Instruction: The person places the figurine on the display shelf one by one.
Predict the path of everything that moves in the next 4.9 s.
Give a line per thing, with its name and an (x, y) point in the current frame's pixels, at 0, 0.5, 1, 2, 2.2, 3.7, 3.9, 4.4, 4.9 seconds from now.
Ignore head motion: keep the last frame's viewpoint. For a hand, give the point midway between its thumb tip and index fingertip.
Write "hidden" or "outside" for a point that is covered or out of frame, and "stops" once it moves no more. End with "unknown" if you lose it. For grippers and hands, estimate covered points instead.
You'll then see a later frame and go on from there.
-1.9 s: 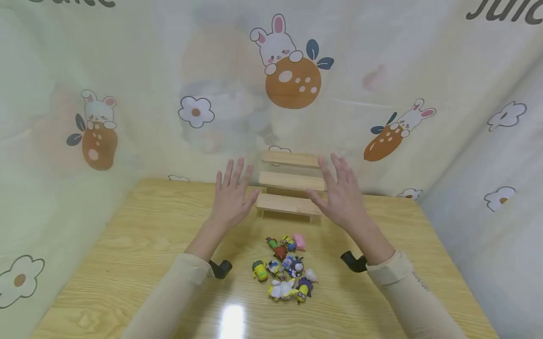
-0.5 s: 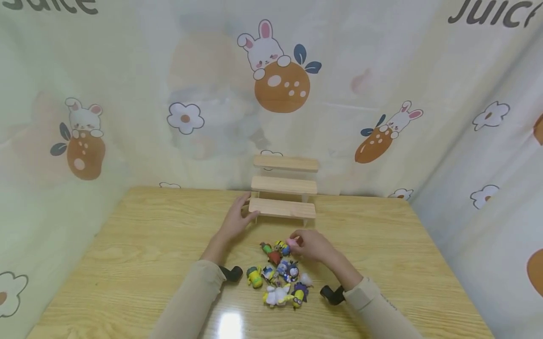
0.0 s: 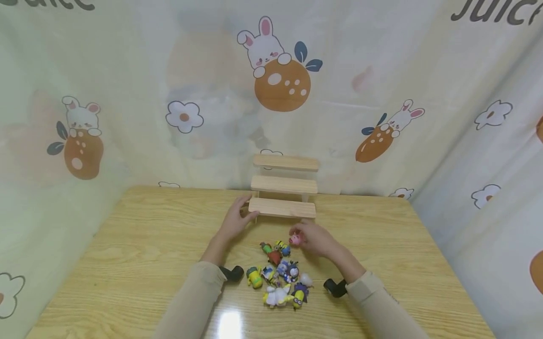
pink pig figurine: (296, 239) (300, 245) (300, 244) (299, 242) (299, 241) (299, 243) (297, 240) (294, 225) (286, 198)
right hand: (302, 238) (306, 242) (308, 239) (305, 239) (305, 239) (304, 240) (305, 239) (301, 224) (292, 198)

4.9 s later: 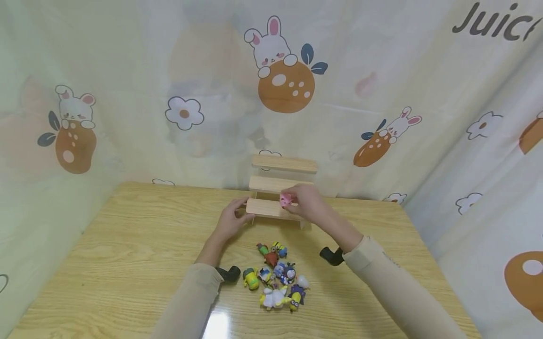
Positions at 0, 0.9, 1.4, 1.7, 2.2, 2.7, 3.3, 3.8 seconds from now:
pink pig figurine: (286, 200) (270, 164) (263, 160) stops
right hand: (292, 199) (275, 164) (269, 159) (268, 158) (266, 158) (267, 159) (268, 157) (274, 171)

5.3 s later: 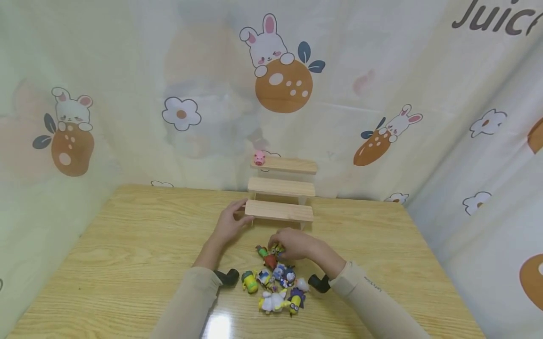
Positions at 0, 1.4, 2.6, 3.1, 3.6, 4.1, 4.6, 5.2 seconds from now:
small yellow minion figurine: (277, 249) (279, 243) (279, 241) (282, 212) (282, 179) (279, 161) (275, 158) (273, 157)
right hand: (283, 250) (285, 242) (286, 239) (289, 209) (289, 177) (288, 159) (284, 155) (282, 153)

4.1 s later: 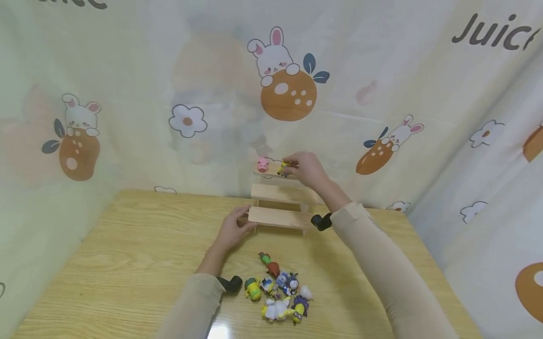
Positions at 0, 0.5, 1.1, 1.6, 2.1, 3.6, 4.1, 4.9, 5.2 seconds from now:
right hand: (291, 166) (287, 161) (285, 160) (285, 162) (286, 161) (294, 166) (289, 211) (276, 262) (287, 263)

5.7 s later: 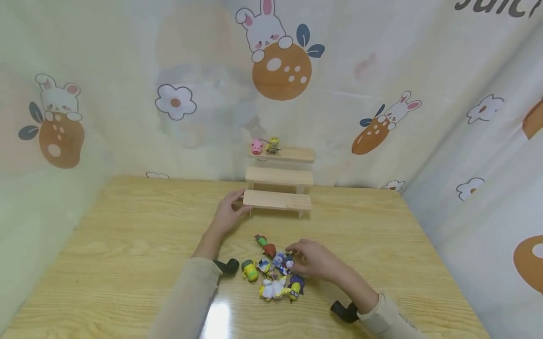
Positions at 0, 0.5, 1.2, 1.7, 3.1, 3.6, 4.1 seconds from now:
dark purple and white Kuromi figurine: (288, 263) (290, 261) (296, 245) (299, 241) (295, 240) (294, 242) (297, 229)
right hand: (296, 257) (296, 257) (303, 241) (305, 238) (302, 238) (302, 239) (304, 227)

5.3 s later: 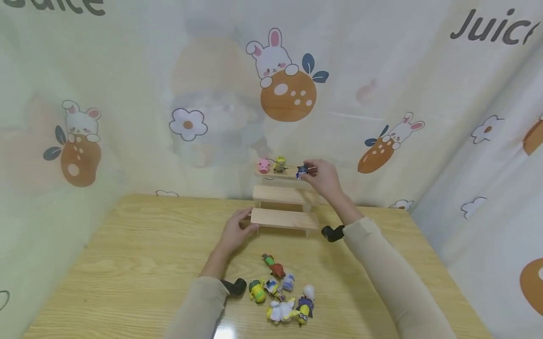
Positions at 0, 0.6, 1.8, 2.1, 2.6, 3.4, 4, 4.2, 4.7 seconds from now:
dark purple and white Kuromi figurine: (302, 171) (296, 166) (292, 164) stops
right hand: (309, 169) (305, 162) (300, 160) (300, 160) (302, 159) (297, 193) (281, 249) (290, 260) (315, 288)

